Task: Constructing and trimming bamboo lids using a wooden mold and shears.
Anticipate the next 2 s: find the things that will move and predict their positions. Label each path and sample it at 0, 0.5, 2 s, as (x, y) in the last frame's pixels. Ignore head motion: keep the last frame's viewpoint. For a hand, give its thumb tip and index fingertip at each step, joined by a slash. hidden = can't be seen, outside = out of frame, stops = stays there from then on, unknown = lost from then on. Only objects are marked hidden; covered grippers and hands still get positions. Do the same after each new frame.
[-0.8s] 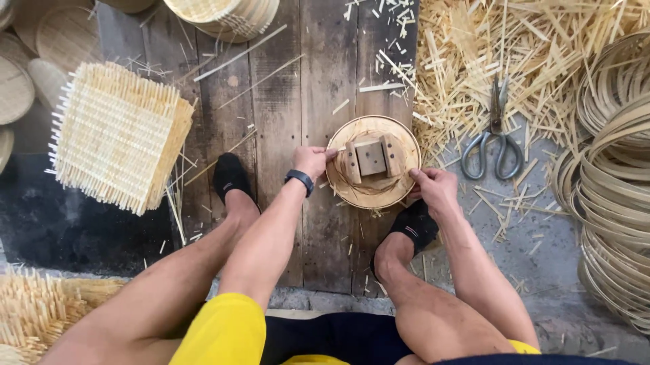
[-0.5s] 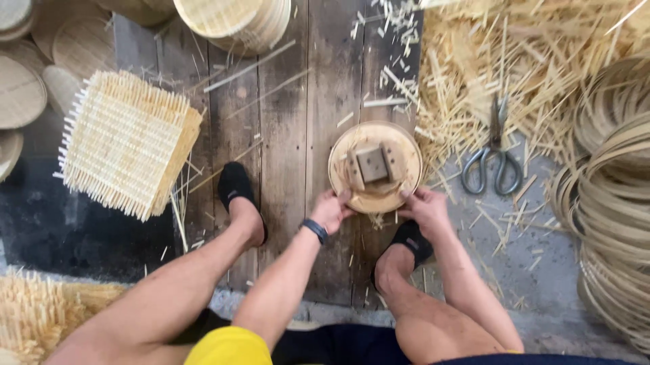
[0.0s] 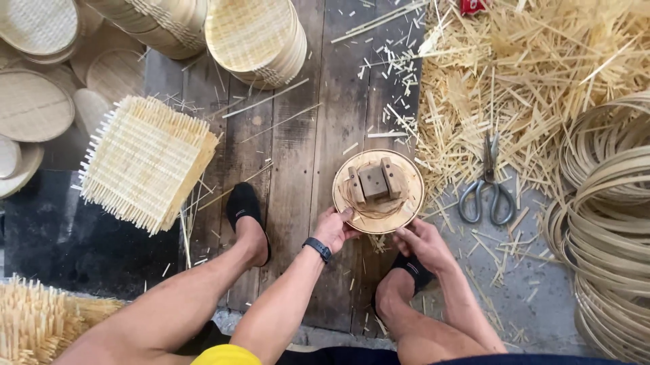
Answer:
round wooden mold with block handle: (377, 186) (389, 194) (458, 212)
round woven bamboo lid: (378, 193) (385, 182) (372, 100)
left hand: (350, 208)/(353, 204) (359, 207)/(354, 186) (341, 135)/(346, 134)
right hand: (398, 229)/(394, 226) (411, 206)/(435, 187) (475, 236)/(476, 207)

